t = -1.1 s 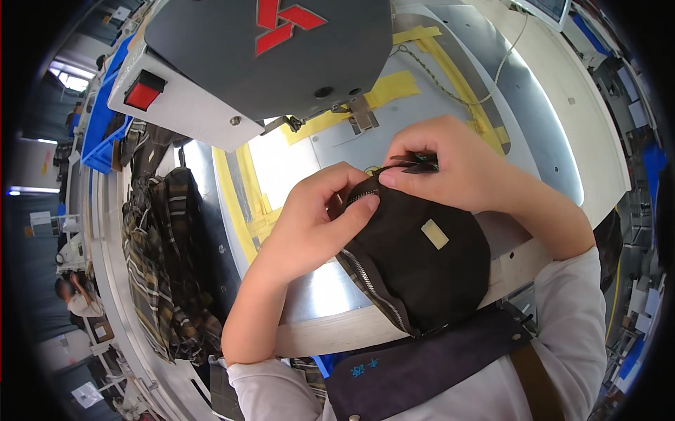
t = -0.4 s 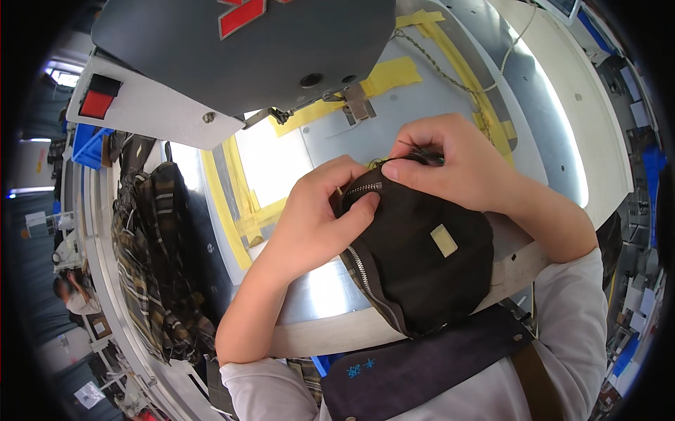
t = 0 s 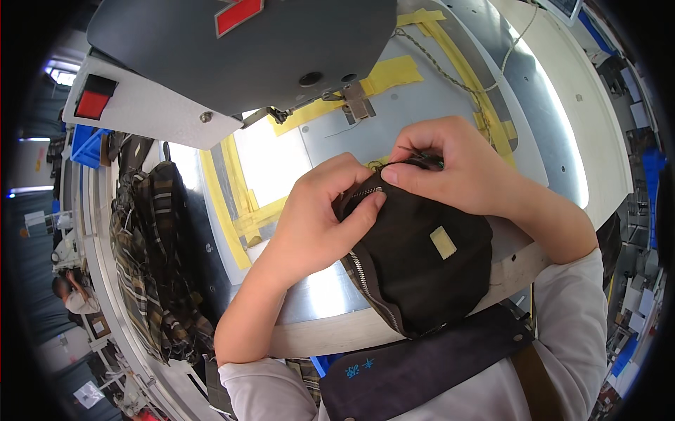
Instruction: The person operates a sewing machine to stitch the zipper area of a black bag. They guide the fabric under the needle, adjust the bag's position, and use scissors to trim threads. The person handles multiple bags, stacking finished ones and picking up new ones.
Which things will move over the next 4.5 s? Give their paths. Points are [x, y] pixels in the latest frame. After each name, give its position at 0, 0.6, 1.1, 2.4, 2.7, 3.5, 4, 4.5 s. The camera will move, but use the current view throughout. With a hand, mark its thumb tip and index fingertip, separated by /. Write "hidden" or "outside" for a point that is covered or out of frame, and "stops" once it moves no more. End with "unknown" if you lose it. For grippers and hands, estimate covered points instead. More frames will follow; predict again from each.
black zippered bag: [420, 255] [387, 256] [388, 258] [392, 261] stops
left hand: [377, 204]/[366, 196] [355, 196]/[354, 173] [361, 196]/[355, 184] [369, 202]/[358, 195] [367, 200]/[359, 192] [369, 202]/[360, 196] stops

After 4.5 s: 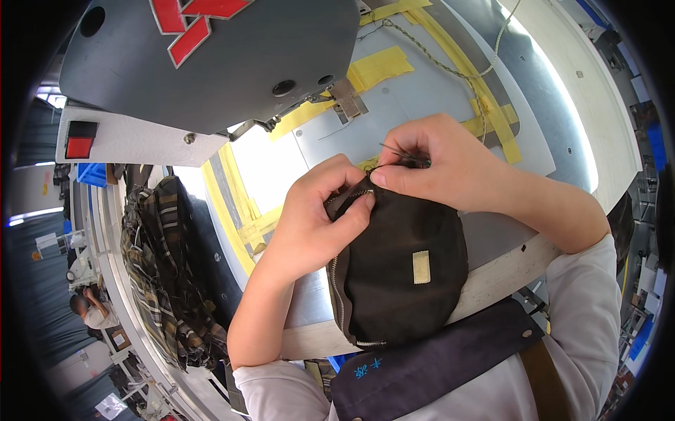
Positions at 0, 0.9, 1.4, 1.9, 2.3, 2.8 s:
black zippered bag: [397, 261] [392, 257] [392, 254] [396, 256] [379, 262] [374, 268]
small black thread scissors: [413, 159] [413, 150] [415, 140] [415, 142] [419, 214] [427, 254]
left hand: [368, 203]/[359, 197] [360, 188]/[354, 174] [360, 188]/[355, 174] [372, 192]/[362, 179] [342, 185]/[340, 181] [351, 204]/[349, 198]
right hand: [379, 177]/[391, 178] [375, 166]/[387, 166] [378, 152]/[389, 160] [377, 161]/[393, 170] [392, 192]/[383, 179] [403, 215]/[394, 216]

